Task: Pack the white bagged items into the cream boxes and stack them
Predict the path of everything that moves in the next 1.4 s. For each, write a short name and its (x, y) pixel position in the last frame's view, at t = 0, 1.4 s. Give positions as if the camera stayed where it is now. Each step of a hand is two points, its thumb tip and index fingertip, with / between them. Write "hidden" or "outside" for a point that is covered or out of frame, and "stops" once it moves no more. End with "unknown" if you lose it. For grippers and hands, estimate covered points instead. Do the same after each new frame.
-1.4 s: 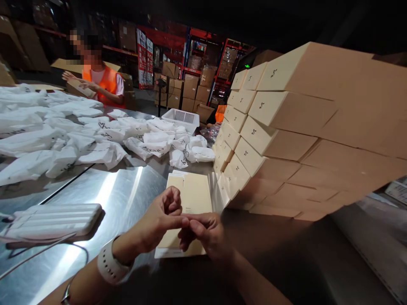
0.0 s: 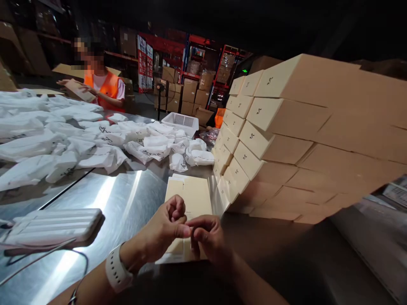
cream cardboard box: (189, 202) (179, 225)
left hand: (197, 230)/(174, 214) (168, 194)/(168, 196)
right hand: (197, 231)/(183, 225) (204, 195)/(203, 184)

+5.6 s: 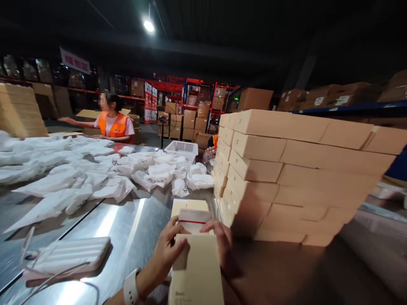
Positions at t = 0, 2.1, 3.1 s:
cream cardboard box: (196, 267) outside hidden
left hand: (191, 234)/(192, 244) outside unknown

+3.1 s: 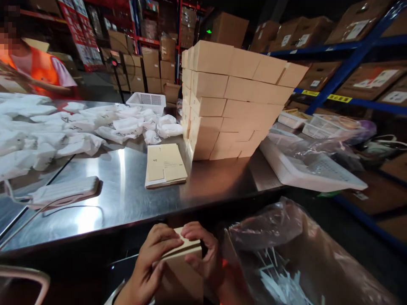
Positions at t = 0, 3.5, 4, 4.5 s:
cream cardboard box: (181, 267) hidden (148, 204) (171, 196)
white bagged item: hidden (174, 185) (179, 173) hidden
right hand: (187, 262)/(185, 241) (179, 186)/(178, 182) (200, 195)/(192, 175) unknown

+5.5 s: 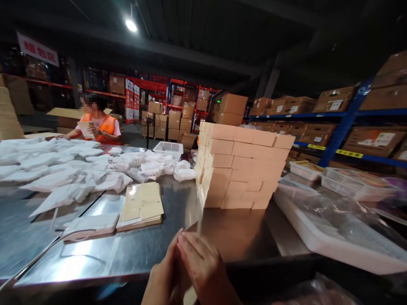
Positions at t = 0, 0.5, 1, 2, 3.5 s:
cream cardboard box: (186, 275) (195, 268) (183, 237) (190, 244) (218, 218)
left hand: (180, 268)/(180, 230) (183, 248)/(183, 226) (180, 217)/(179, 218) (183, 249)/(189, 235) (134, 197)/(130, 199)
right hand: (185, 245)/(174, 238) (228, 237)/(225, 240) (234, 259)/(230, 251) (192, 249)/(190, 236) (212, 216)/(222, 216)

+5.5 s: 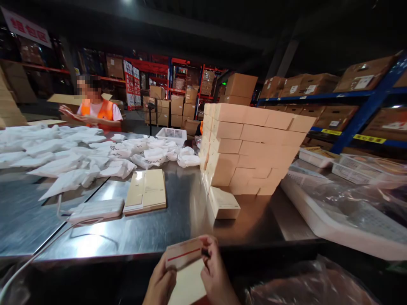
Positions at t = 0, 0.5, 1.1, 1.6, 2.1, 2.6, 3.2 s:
cream cardboard box: (188, 275) (191, 293) (196, 288) (197, 300) (187, 283) (182, 287) (186, 300)
right hand: (200, 252)/(198, 236) (191, 257)/(178, 253) (202, 246)/(195, 253) (198, 250)/(190, 253) unknown

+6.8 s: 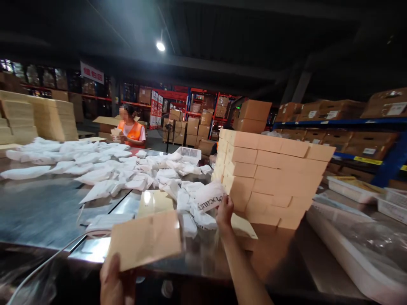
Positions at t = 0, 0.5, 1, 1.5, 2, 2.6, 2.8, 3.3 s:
cream cardboard box: hidden hidden (183, 246) (187, 251) (187, 276) (191, 294) (197, 296) (198, 282)

